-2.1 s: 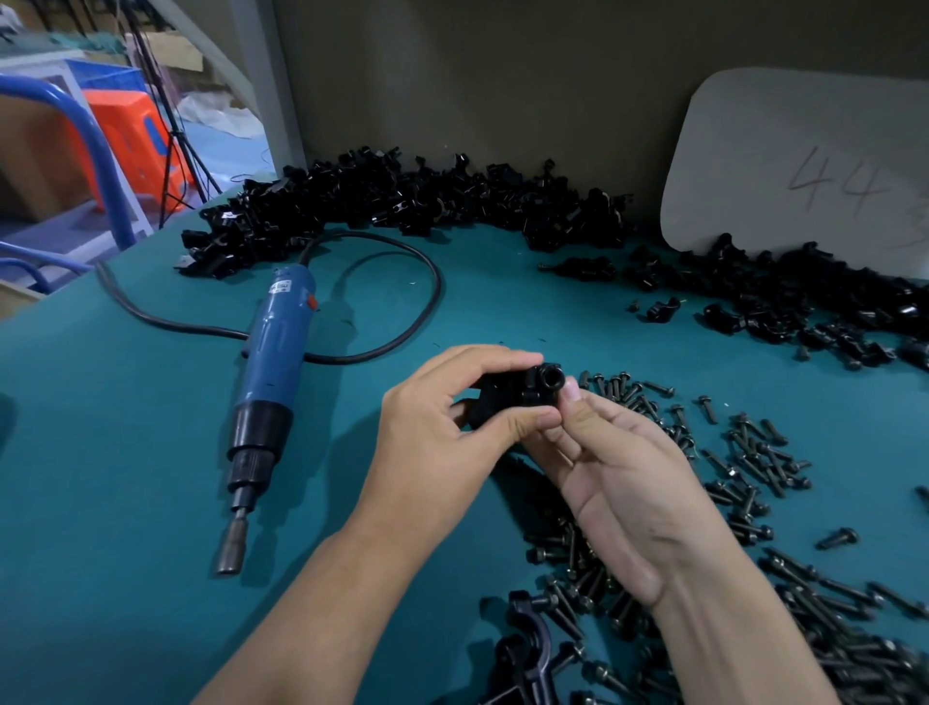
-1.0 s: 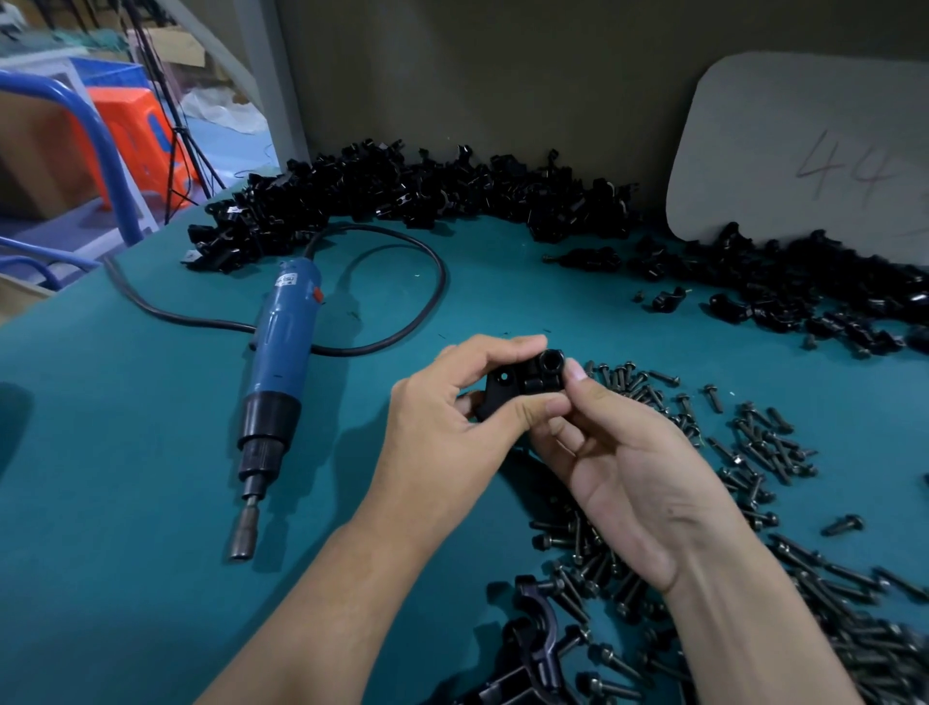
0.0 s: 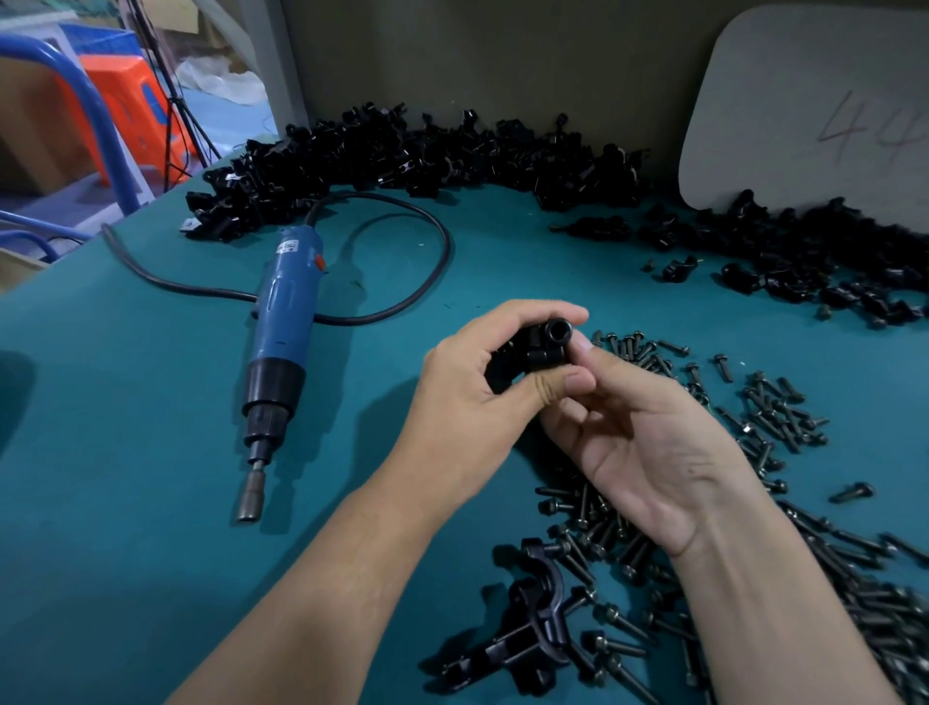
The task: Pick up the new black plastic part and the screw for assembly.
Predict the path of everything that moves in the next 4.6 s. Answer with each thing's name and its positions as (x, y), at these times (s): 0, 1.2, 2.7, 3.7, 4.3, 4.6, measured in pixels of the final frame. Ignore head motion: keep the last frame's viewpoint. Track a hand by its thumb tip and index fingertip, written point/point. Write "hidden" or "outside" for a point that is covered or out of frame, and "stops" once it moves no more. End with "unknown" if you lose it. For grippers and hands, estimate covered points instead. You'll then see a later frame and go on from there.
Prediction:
black plastic clamp assembly: (528, 352) (500, 338) (511, 349) (512, 349) (502, 343) (501, 340)
left hand: (583, 376)/(579, 322) (548, 345)/(539, 313) (543, 369)/(542, 335) (547, 368)/(537, 331) (542, 360)/(534, 329) (554, 344)/(533, 313)
right hand: (570, 335)/(552, 338) (614, 500)/(610, 511) (551, 296)/(547, 382) (546, 349)/(542, 348) (534, 316)/(548, 363) (538, 335)/(533, 332)

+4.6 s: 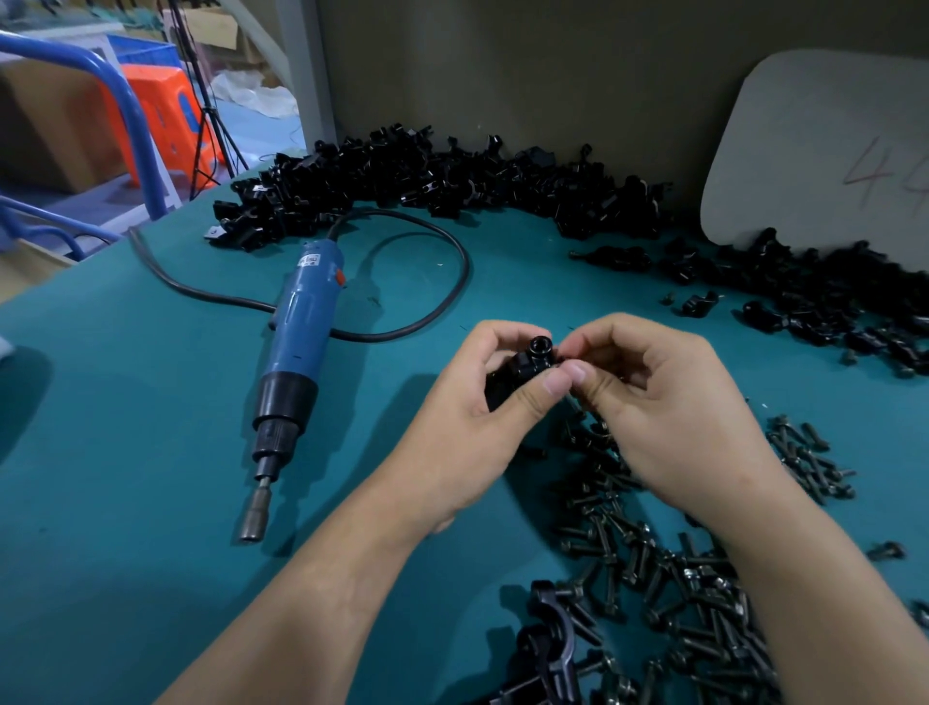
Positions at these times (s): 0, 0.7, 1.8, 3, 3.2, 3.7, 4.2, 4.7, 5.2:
black plastic clamp assembly: (520, 369) (530, 374) (527, 376) hidden hidden hidden (537, 379) (537, 376) (535, 383)
metal hex-head screw: (559, 360) (563, 364) hidden hidden hidden hidden (524, 334) (519, 329) (526, 337)
left hand: (574, 377)/(553, 344) (572, 389)/(555, 350) (560, 399)/(554, 368) unknown
right hand: (558, 366)/(554, 364) (566, 366)/(563, 372) (557, 362)/(562, 388) unknown

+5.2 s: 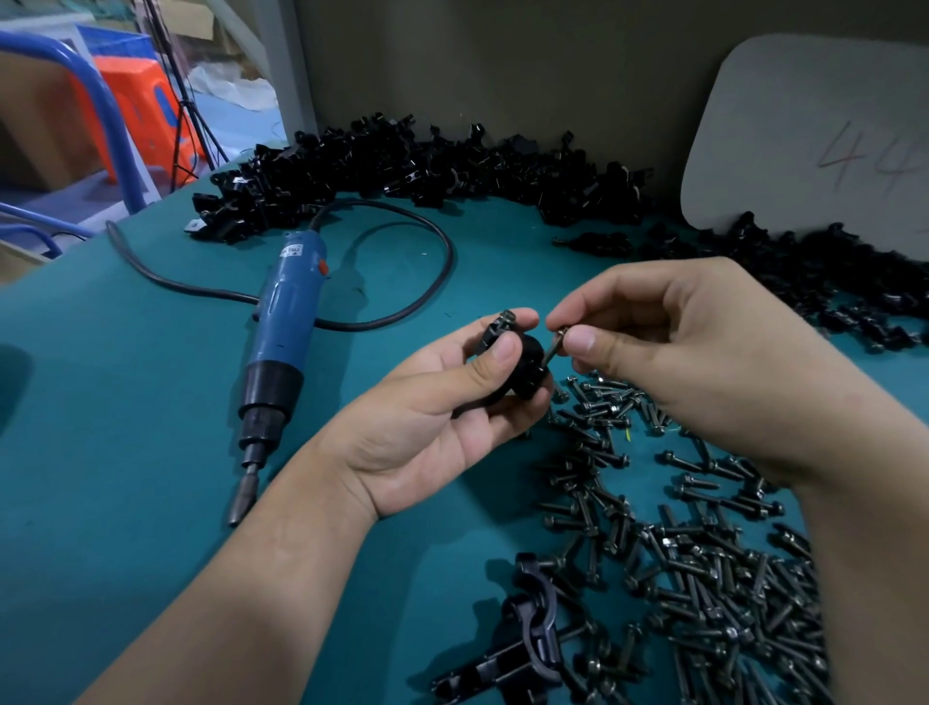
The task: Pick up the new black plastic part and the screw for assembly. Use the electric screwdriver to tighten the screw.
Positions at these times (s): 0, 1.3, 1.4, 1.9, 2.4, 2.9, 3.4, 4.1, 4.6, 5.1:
black plastic clamp assembly: (515, 363) (524, 382) (522, 379) (515, 383) (517, 375) (515, 371) (513, 367) (80, 297) (201, 318) hidden
blue electric screwdriver: (280, 345) (280, 345) (280, 345) (280, 345) (280, 345) (280, 345) (280, 345) (282, 343) (393, 305) hidden
metal hex-head screw: (505, 318) (521, 341) (517, 337) (520, 342) (512, 334) (509, 332) (506, 325) hidden hidden hidden
metal hex-head screw: (553, 349) hidden hidden hidden hidden (545, 374) (544, 365) hidden hidden hidden
left hand: (514, 347)/(540, 324) (530, 372)/(553, 353) (534, 366)/(559, 353) (525, 371)/(544, 347) (524, 363)/(553, 346) (521, 361)/(547, 342) (517, 352)/(545, 336) (112, 275)/(84, 270) (261, 302)/(231, 299) unknown
right hand: (559, 339)/(549, 331) (534, 338)/(602, 403) (524, 331)/(607, 405) (527, 363)/(585, 427) (520, 330)/(587, 405) (528, 331)/(564, 397) (527, 296)/(555, 404) (213, 361)/(305, 319) (343, 242)/(352, 276) unknown

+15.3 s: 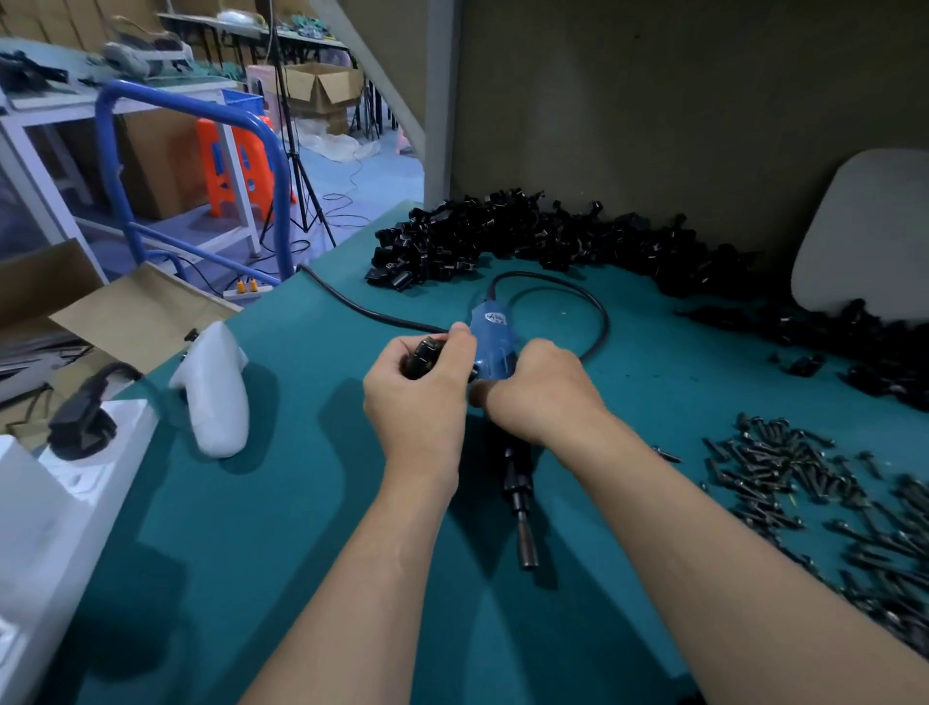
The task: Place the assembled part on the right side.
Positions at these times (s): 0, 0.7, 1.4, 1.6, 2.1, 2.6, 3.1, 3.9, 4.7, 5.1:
black plastic clamp assembly: (425, 359) (654, 423) outside outside outside hidden hidden hidden hidden hidden
blue electric screwdriver: (502, 400) hidden hidden hidden (485, 355) stops
black plastic bracket part: hidden hidden hidden hidden hidden hidden hidden (638, 245) (729, 442) (740, 440)
left hand: (459, 322)/(454, 350) (660, 355)/(633, 367) outside outside outside (705, 333)/(735, 302) (554, 253)/(551, 246) (638, 268)/(646, 241) (765, 441)/(719, 429) (780, 447)/(724, 439)
right hand: (467, 382)/(506, 381) (659, 417)/(646, 386) outside outside outside (731, 342)/(732, 297) (572, 268)/(563, 258) (653, 251)/(638, 244) outside (912, 360)/(926, 349)

